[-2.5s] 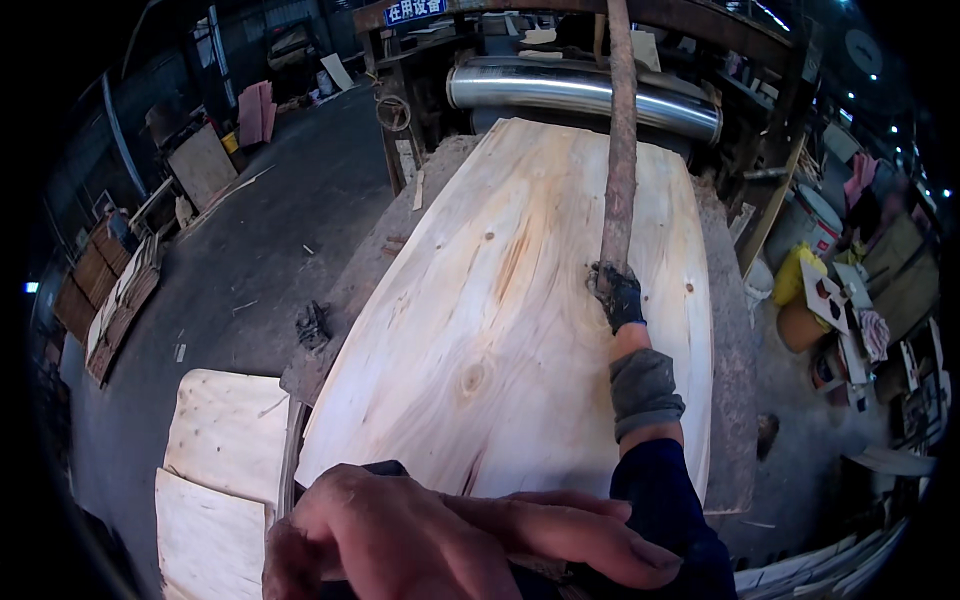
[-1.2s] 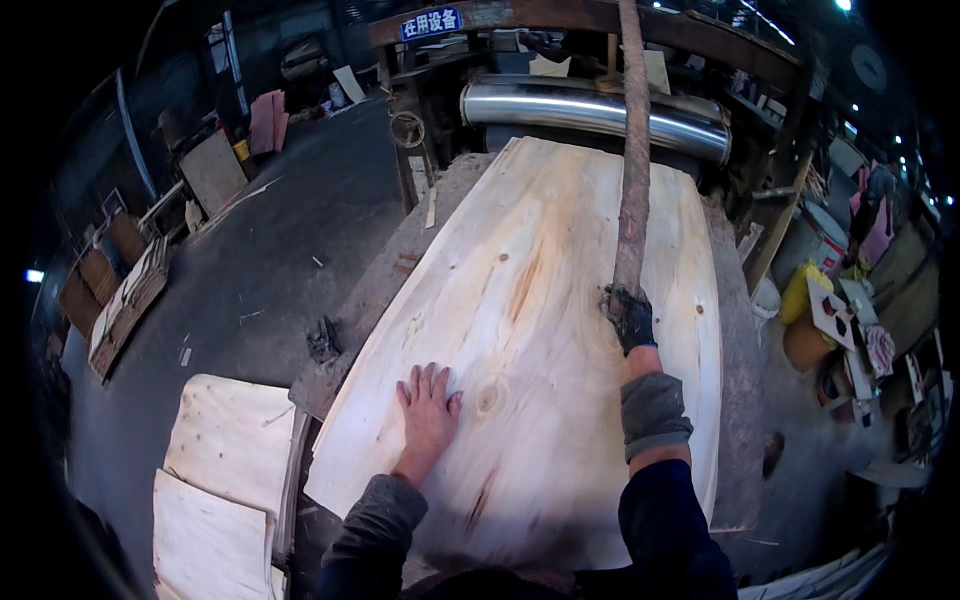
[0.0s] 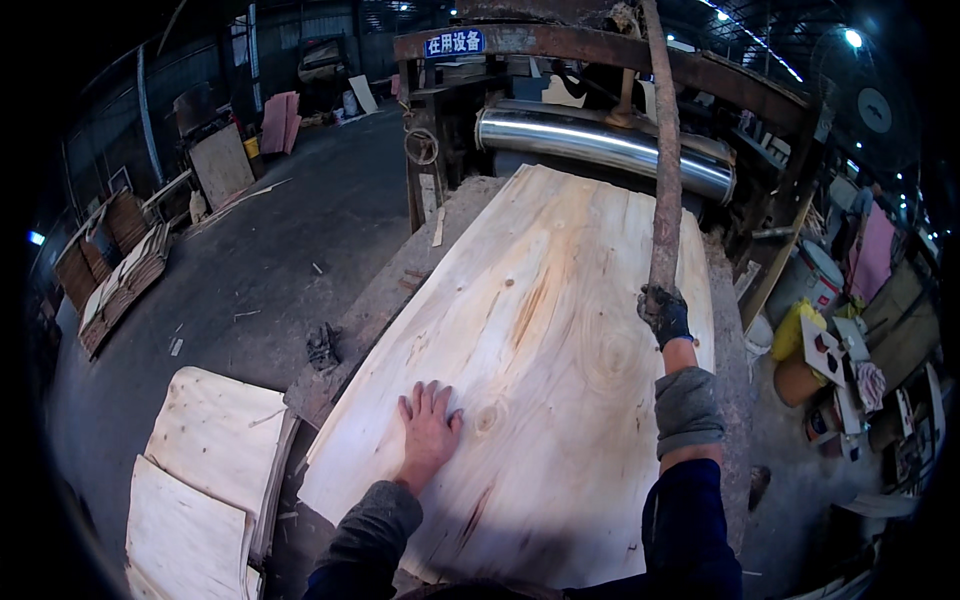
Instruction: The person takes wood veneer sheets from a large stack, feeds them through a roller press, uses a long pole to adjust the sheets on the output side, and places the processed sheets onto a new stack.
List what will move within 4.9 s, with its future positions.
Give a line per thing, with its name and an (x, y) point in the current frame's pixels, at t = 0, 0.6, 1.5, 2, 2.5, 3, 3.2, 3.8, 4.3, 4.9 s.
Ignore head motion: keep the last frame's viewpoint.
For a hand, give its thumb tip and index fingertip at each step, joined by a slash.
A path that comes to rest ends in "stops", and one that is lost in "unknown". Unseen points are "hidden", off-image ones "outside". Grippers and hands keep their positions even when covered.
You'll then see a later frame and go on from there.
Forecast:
long wooden pole: (667, 162) (666, 157) (741, 245) (729, 384) (717, 388) hidden hidden hidden hidden hidden
veneer sheet with orange streaks: (547, 330) (547, 330) (547, 330) (547, 330) (547, 330) (564, 353) (552, 355) (540, 354) (537, 352) (557, 303)
right hand: (654, 287)/(656, 279) (655, 286)/(656, 277) (762, 428)/(752, 413) (687, 565)/(685, 559) (720, 561)/(726, 550) outside/(494, 592) outside/(481, 598) outside (500, 596)/(508, 589) (553, 477)/(544, 482)

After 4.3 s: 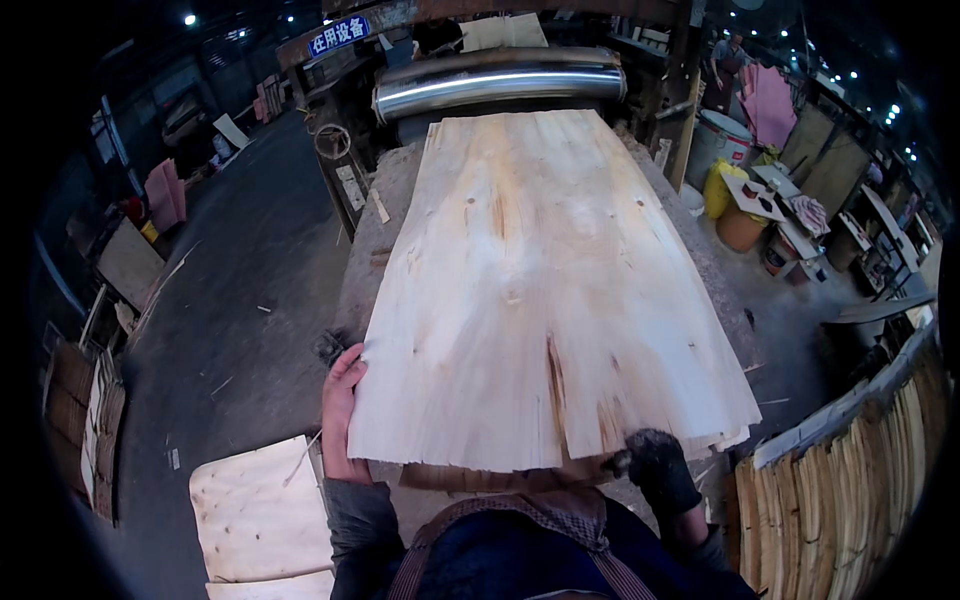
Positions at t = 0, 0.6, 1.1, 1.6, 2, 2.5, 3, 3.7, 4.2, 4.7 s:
veneer sheet with orange streaks: (540, 252) (537, 209) (549, 200) (541, 207) (535, 183) (502, 128) (502, 128) hidden hidden hidden
veneer sheet with brown streaks: hidden (545, 421) (545, 421) (545, 421) (545, 421) (545, 421) (535, 261) (538, 183) (493, 137) hidden
veneer sheet with brown patch: hidden hidden hidden hidden hidden hidden hidden (527, 361) (527, 361) (518, 276)
left hand: (366, 365)/(365, 346) (430, 412)/(408, 392) (426, 416)/(406, 397) (416, 400)/(411, 375) (415, 415)/(407, 393) (422, 429)/(418, 409) (417, 399)/(419, 373) (430, 434)/(402, 409) (411, 420)/(403, 395) (402, 374)/(386, 335)
right hand: (622, 456)/(624, 447) (596, 349)/(592, 358) (592, 359)/(584, 367) (602, 329)/(602, 334) (573, 285)/(570, 288) (539, 301)/(527, 298) (615, 465)/(597, 471) (571, 258)/(559, 256) (559, 390)/(541, 385) (608, 448)/(594, 442)

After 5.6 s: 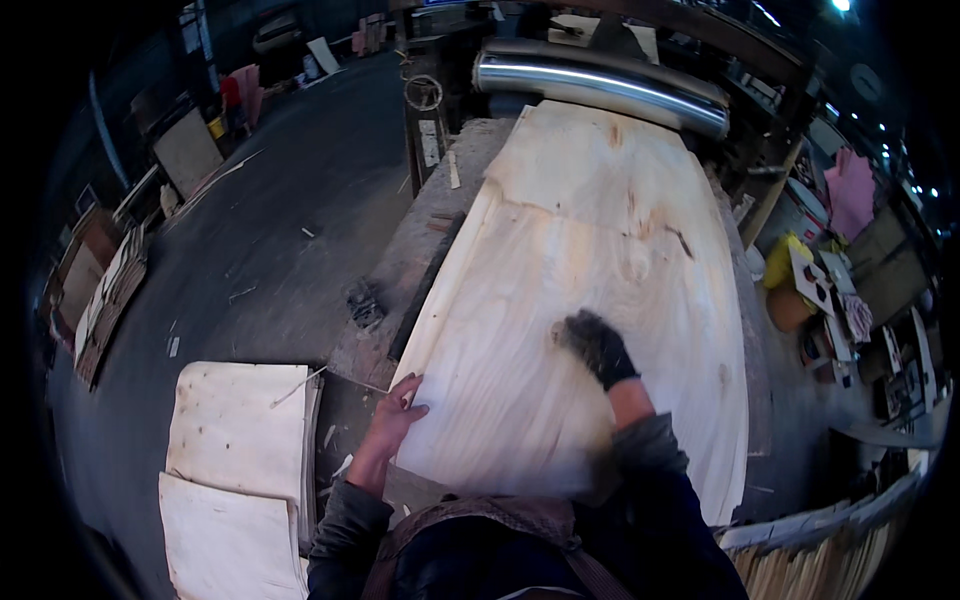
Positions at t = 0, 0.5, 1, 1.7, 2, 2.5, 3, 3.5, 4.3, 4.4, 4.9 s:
pale grained veneer sheet: (578, 315) (582, 298) (586, 241) (571, 148) (571, 148) hidden hidden hidden hidden hidden hidden
pale grained veneer sheet: hidden hidden (539, 449) (539, 449) (544, 319) (589, 295) (624, 215) (621, 155) hidden hidden hidden
pale veneer sheet with split end: hidden hidden hidden hidden hidden hidden (561, 410) (561, 410) (594, 292) (599, 282) (624, 192)
left hand: (426, 410)/(420, 378) (426, 385)/(429, 339) (431, 388)/(417, 354) (454, 393)/(438, 362) (459, 386)/(457, 364) (440, 386)/(442, 346) (434, 401)/(416, 366) (426, 398)/(425, 365) (434, 388)/(432, 367) (436, 385)/(432, 365) (433, 408)/(415, 368)
right hand: (591, 320)/(581, 311) (599, 511)/(578, 510) (636, 399)/(624, 407) (603, 361)/(582, 351) (583, 497)/(568, 480) (627, 507)/(610, 512) (640, 328)/(625, 325) (582, 400)/(563, 392) (612, 519)/(609, 518) (622, 497)/(620, 491) (643, 289)/(629, 284)

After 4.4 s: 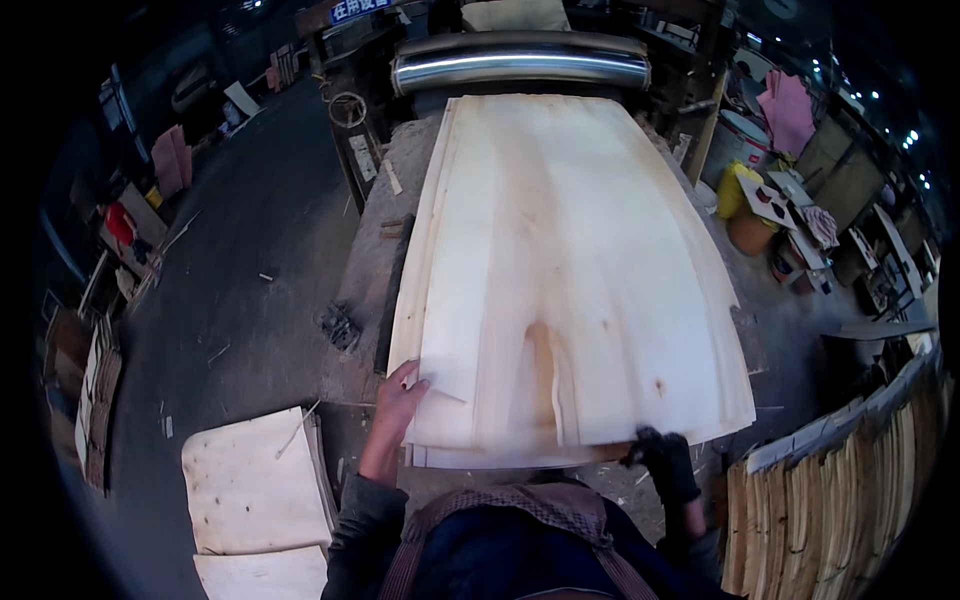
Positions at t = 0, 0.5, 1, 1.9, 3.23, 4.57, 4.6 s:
pale veneer sheet with split end: (558, 243) (563, 156) (539, 108) hidden hidden hidden hidden
veneer sheet with many small knots: hidden (553, 333) (562, 253) (558, 180) hidden hidden hidden
veneer sheet with many small knots: hidden hidden hidden (553, 372) (554, 256) (524, 95) (524, 95)
left hand: (427, 384)/(419, 366) (431, 408)/(403, 374) (414, 395)/(405, 359) (434, 413)/(403, 384) (432, 378)/(435, 352) (432, 372)/(418, 321) (428, 370)/(413, 320)
right hand: (637, 445)/(633, 439) (602, 245)/(588, 243) (581, 422)/(559, 423) (595, 280)/(587, 282) (623, 434)/(611, 451) (616, 457)/(601, 463) (617, 454)/(603, 460)

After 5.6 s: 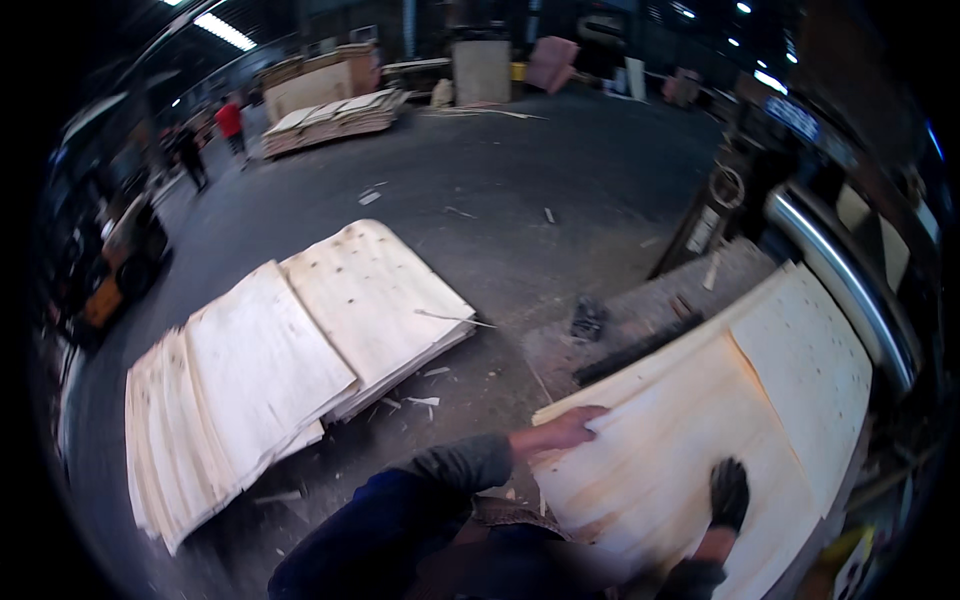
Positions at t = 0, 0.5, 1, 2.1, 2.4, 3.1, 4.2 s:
veneer sheet with tan stripes: (690, 457) (726, 446) (784, 439) (855, 347) (855, 347) hidden hidden
veneer sheet with tan stripes: hidden hidden (593, 538) (750, 461) (766, 445) (816, 385) hidden
whitish veneer sheet: hidden hidden hidden hidden hidden (689, 479) (778, 435)
left hand: (593, 438)/(610, 410) (614, 436)/(644, 408) (608, 395)/(624, 372) (612, 424)/(639, 397) (613, 395)/(631, 367) (562, 431)/(564, 394) (587, 366)/(604, 351)
right hand: (745, 472)/(738, 459) (581, 599)/(586, 578) (642, 581)/(630, 568) (596, 593)/(589, 579) (612, 595)/(606, 583) (743, 464)/(741, 449) (616, 567)/(613, 555)

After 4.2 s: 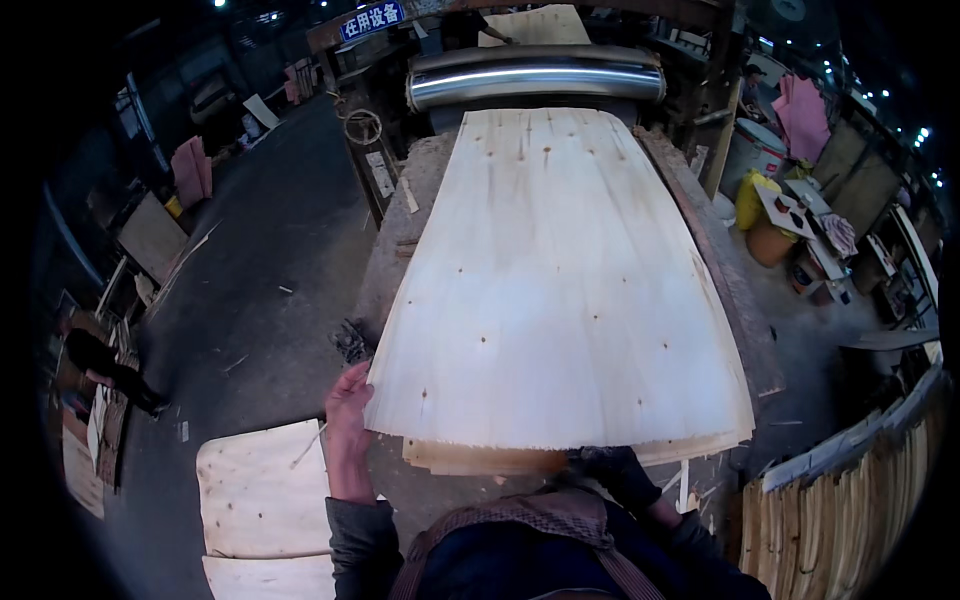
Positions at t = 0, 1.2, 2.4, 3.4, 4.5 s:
whitish veneer sheet: (552, 255) (524, 263) (525, 123) hidden hidden
whitish veneer sheet: hidden hidden (549, 263) (549, 169) hidden
veneer sheet with large knots: hidden hidden hidden (563, 328) (558, 233)
left hand: (372, 391)/(369, 366) (388, 351)/(388, 334) (394, 353)/(399, 329) (430, 395)/(409, 375) (406, 361)/(400, 337)
right hand: (589, 461)/(575, 458) (611, 423)/(591, 426) (588, 441)/(565, 443) (573, 280)/(558, 279) (591, 415)/(576, 412)

